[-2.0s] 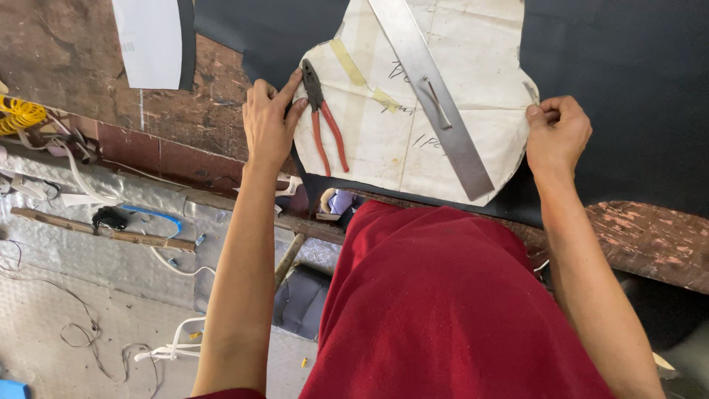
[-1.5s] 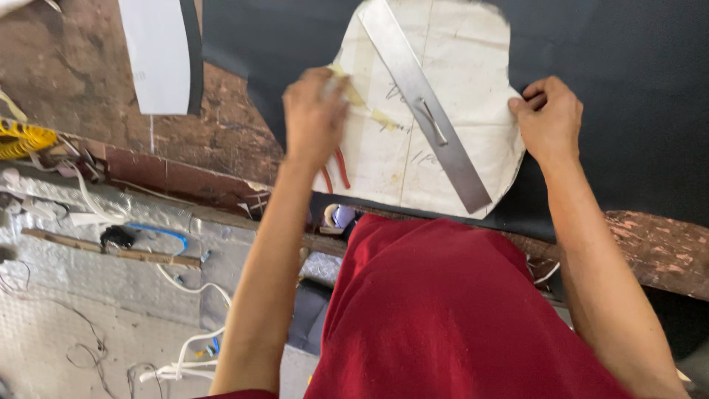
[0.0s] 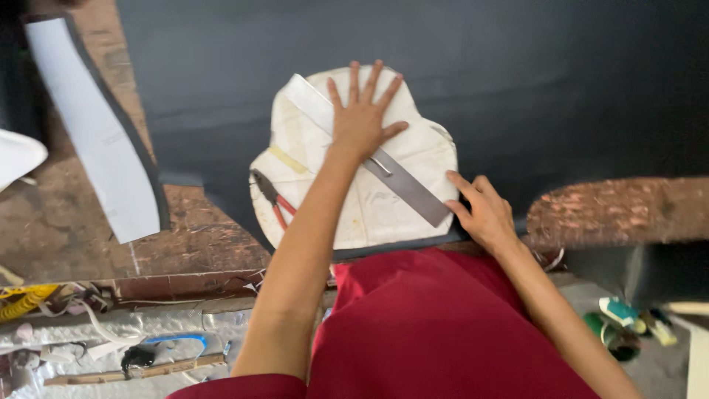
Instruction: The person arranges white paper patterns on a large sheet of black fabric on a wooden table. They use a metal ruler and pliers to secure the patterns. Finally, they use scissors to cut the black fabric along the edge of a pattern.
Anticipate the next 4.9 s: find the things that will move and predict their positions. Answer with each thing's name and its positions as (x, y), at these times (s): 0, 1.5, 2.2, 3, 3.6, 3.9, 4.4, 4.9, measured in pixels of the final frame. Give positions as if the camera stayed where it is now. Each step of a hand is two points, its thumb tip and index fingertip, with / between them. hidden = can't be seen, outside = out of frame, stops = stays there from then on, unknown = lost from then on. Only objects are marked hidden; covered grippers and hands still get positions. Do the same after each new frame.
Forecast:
left hand: (408, 128)/(400, 76) (532, 39)/(507, 11) outside outside outside (698, 66)/(684, 62) outside (678, 127)/(662, 117)
right hand: (448, 202)/(451, 173) (676, 118)/(679, 111) (689, 97)/(693, 90) (650, 91)/(652, 87) (653, 82)/(653, 74) (656, 88)/(655, 82) outside/(703, 119) outside

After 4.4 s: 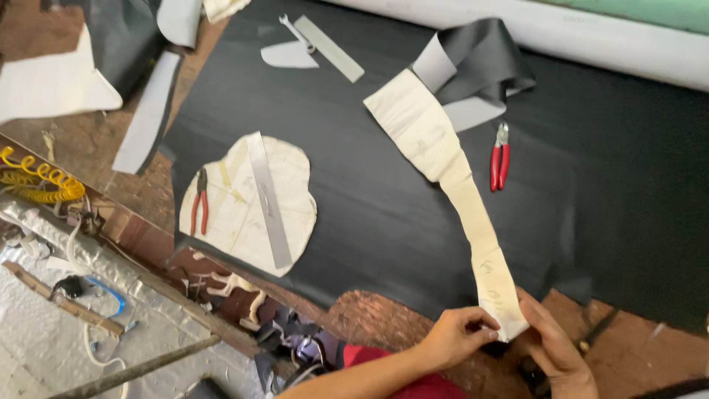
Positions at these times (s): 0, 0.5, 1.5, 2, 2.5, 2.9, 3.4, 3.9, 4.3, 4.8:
long white paper pattern: (454, 183) (463, 277) (534, 243) (539, 238) (534, 235) (533, 242) (530, 243) (525, 241) (509, 238) (508, 230)
left hand: (494, 334)/(496, 327) (459, 275)/(457, 265) (380, 213)/(370, 204) (481, 258)/(485, 233) (469, 250)/(472, 226) (451, 238)/(442, 211) (416, 214)/(394, 186) (417, 214)/(396, 184) (423, 214)/(404, 182) (484, 242)/(488, 218)
right hand: (528, 302)/(500, 290) outside outside (641, 297)/(686, 290) (654, 301)/(690, 297) (659, 312)/(704, 314) (660, 317)/(707, 321) (677, 325)/outside (640, 344)/(682, 351) (620, 344)/(648, 357)

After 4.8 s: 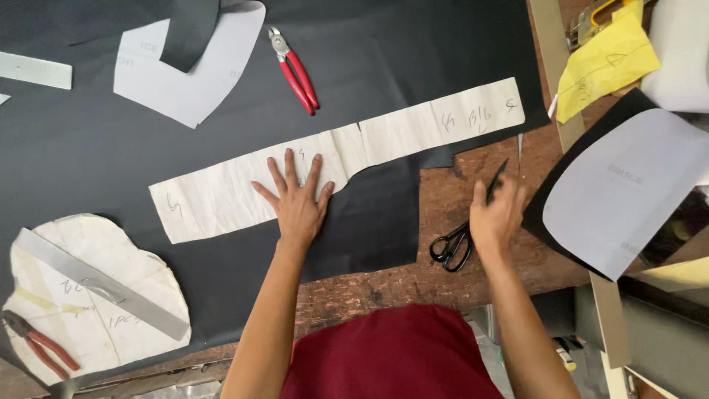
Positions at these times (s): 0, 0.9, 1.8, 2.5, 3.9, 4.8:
long white paper pattern: (341, 153) (342, 149) (348, 146) (360, 143) (349, 153) (347, 154)
bright red-handled silver pliers: (292, 71) (292, 71) (292, 71) (275, 63) (466, 103) (466, 103)
left hand: (331, 182)/(317, 155) (333, 184)/(317, 155) (334, 181)/(311, 151) (335, 183)/(312, 152) (330, 186)/(304, 155) (327, 192)/(300, 162)
right hand: (478, 184)/(501, 177) (479, 108)/(518, 84) (519, 95)/(538, 79) (270, 99)/(290, 67) (517, 103)/(529, 82) (510, 91)/(519, 76)

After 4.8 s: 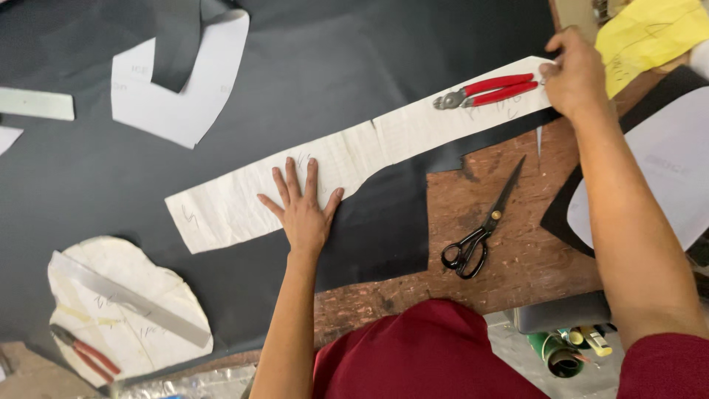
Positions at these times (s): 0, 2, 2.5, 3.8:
long white paper pattern: (360, 151) (400, 131) (372, 135) (401, 163)
short flat metal ruler: (37, 104) (37, 104) (37, 104) (162, 123)
left hand: (342, 190)/(313, 161) (236, 217)/(213, 198) (218, 226)/(193, 197) (197, 228)/(173, 193)
right hand: (544, 67)/(555, 48) (481, 155)/(483, 144) (290, 243)/(284, 233) (212, 117)/(220, 113)

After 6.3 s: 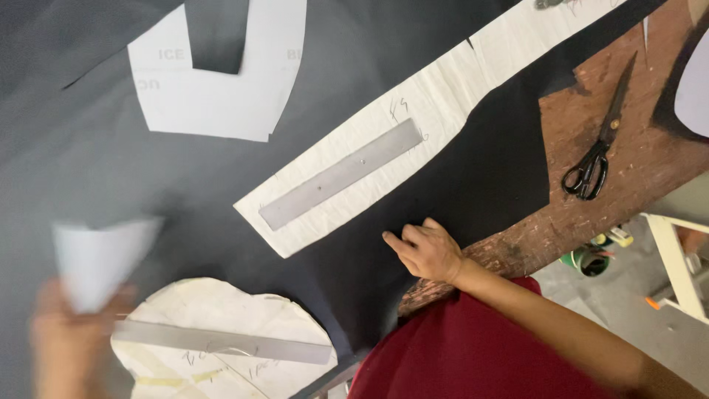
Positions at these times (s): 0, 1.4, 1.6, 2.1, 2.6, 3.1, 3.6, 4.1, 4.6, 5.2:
rounded white paper pattern: (222, 346) (222, 346) (222, 346) (222, 346) (222, 346) (222, 346) (213, 349) (199, 357) (217, 370) (217, 370)
small grey pointed pattern piece: hidden (427, 253) (431, 254) (395, 253) stops
small grey rounded pattern piece: hidden (534, 201) (531, 198) (492, 185) stops
right hand: (396, 249)/(385, 236) (553, 177)/(551, 150) (555, 175)/(558, 146) (596, 155)/(616, 131) (564, 162)/(570, 149) (327, 331)/(324, 307) (282, 323)/(289, 309) (273, 321)/(276, 309) (298, 325)/(296, 318) (418, 314)/(419, 301)

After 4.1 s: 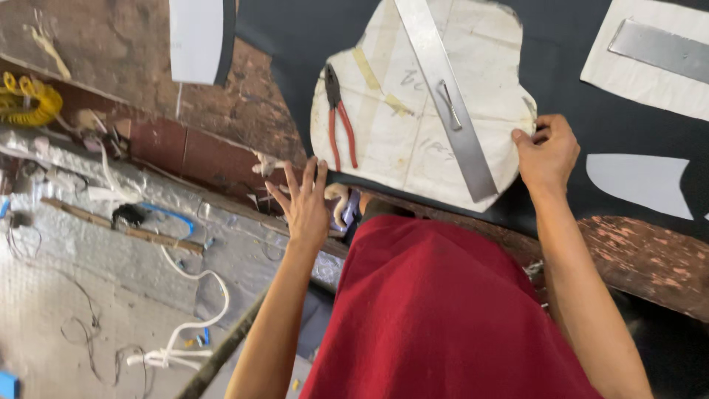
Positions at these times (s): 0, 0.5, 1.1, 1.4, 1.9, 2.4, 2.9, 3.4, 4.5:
rounded white paper pattern: (427, 102) (436, 122) stops
black tailor scissors: outside outside outside outside (660, 292) (553, 300) (441, 307) (444, 287) (461, 268)
left hand: (322, 201)/(323, 165) (300, 159)/(304, 133) (415, 158)/(439, 139) (487, 201)/(515, 169) (500, 181)/(532, 149) (495, 197)/(533, 149) (504, 197)/(544, 150) (502, 199)/(540, 153) (493, 199)/(532, 151)
right hand: (517, 138)/(536, 132) (521, 162)/(541, 153) (590, 250)/(601, 243) (647, 289)/(678, 297) unknown

